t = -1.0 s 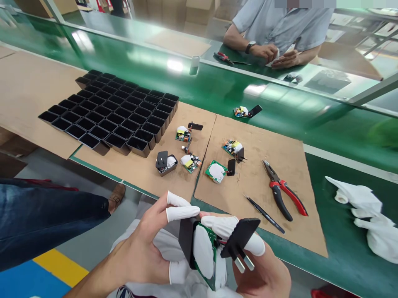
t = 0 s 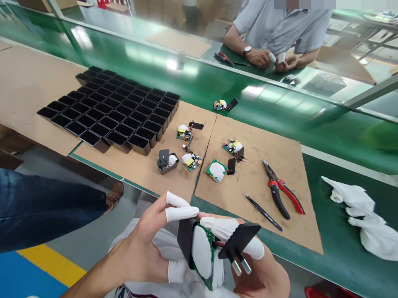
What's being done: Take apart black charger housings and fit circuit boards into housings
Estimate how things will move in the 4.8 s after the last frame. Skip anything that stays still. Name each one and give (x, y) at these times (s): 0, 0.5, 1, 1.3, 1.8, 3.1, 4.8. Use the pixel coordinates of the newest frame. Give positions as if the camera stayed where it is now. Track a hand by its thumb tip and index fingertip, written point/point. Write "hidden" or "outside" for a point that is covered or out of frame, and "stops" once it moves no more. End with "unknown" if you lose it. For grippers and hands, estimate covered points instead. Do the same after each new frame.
black charger housing shell: (186, 240) (185, 239) (188, 232) (192, 236) (190, 236) (188, 235) (187, 227)
green circuit board with black plug: (203, 252) (197, 245) (201, 238) (211, 247) (208, 245) (200, 240) (199, 229)
left hand: (197, 270)/(200, 212) (190, 262)/(197, 210) (190, 251)/(199, 209) (191, 252)/(203, 211) (191, 253)/(203, 210) (195, 259)/(201, 210) (197, 256)/(201, 204)
right hand: (202, 297)/(221, 228) (189, 274)/(206, 218) (199, 267)/(214, 216) (219, 289)/(223, 225) (211, 278)/(216, 227) (200, 269)/(210, 223) (193, 252)/(208, 209)

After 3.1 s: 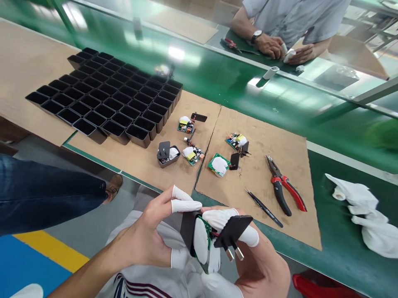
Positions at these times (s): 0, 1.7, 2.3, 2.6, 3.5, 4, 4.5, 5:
black charger housing shell: (189, 232) (189, 225) (189, 223) (191, 230) (188, 230) (188, 228) stops
green circuit board with black plug: (203, 240) (202, 227) (209, 236) (215, 247) (205, 239) (204, 237) (204, 235) (202, 232)
left hand: (196, 255)/(204, 207) (198, 253)/(205, 201) (194, 245)/(204, 200) (192, 247)/(204, 202) (187, 246)/(202, 203) (192, 249)/(203, 202) (193, 249)/(203, 201) (193, 246)/(203, 201)
right hand: (202, 270)/(214, 223) (195, 250)/(213, 207) (200, 267)/(221, 213) (204, 277)/(222, 220) (205, 267)/(220, 219) (203, 266)/(220, 217) (204, 262)/(222, 215) (202, 258)/(221, 214)

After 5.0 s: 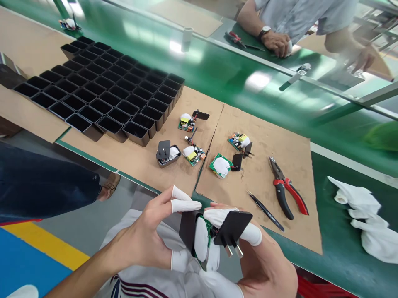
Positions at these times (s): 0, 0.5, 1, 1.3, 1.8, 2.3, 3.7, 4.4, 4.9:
black charger housing shell: (188, 232) (188, 234) (188, 236) (185, 235) (184, 236) (185, 234) (201, 234) (217, 218) (219, 204)
green circuit board with black plug: (203, 238) (198, 237) (202, 245) (204, 252) (200, 247) (198, 243) (206, 236) (220, 220) (228, 199)
left hand: (193, 251)/(205, 207) (197, 259)/(206, 208) (190, 252)/(203, 208) (190, 256)/(203, 208) (192, 261)/(201, 208) (193, 259)/(201, 206) (200, 251)/(213, 211) (216, 228)/(227, 198) (214, 211)/(230, 186)
right hand: (202, 266)/(223, 220) (193, 259)/(209, 218) unknown

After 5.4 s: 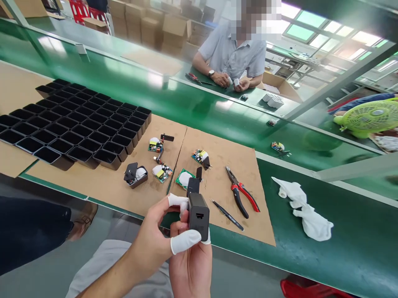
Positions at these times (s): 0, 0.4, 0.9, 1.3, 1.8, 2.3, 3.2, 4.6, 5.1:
black charger housing shell: (198, 218) (185, 217) (155, 207) (157, 207) (169, 214) (166, 214) (167, 213) hidden hidden
green circuit board with black plug: (194, 190) (179, 188) (159, 185) (163, 186) (169, 188) (159, 187) (155, 185) hidden hidden
black tweezers: (228, 215) (228, 215) (228, 215) (225, 214) (222, 254) (207, 248) (191, 240) (238, 216) (238, 216)
circuit board with yellow transformer and plug: (279, 148) (279, 148) (279, 148) (279, 148) (279, 148) (279, 148) (279, 148) (279, 148) (212, 112)
left hand: (199, 235)/(191, 210) (194, 235)/(181, 208) (157, 211)/(154, 200) (162, 211)/(155, 200) (177, 220)/(164, 206) (172, 226)/(161, 207) (169, 215)/(160, 202) (202, 130)/(201, 125) (202, 122)/(201, 116)
right hand: (200, 218)/(189, 212) (196, 219)/(198, 215) (227, 180)/(230, 184) (229, 203)/(233, 202) (208, 244)/(202, 233) (199, 237)/(189, 244) (186, 235)/(191, 254) unknown

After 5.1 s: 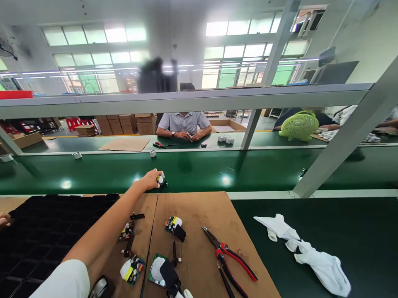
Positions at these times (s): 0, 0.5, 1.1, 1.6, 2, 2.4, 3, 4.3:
green circuit board with black plug: hidden (182, 293) (183, 291) (184, 275) outside outside (179, 278) (126, 295)
black tweezers: (226, 282) (226, 282) (226, 282) (226, 282) (226, 282) (226, 282) (226, 282) outside
circuit board with yellow transformer and plug: (161, 179) (160, 204) (156, 205) stops
left hand: (165, 183)/(164, 177) (163, 199)/(161, 191) outside outside outside/(156, 294) outside outside/(156, 295) outside

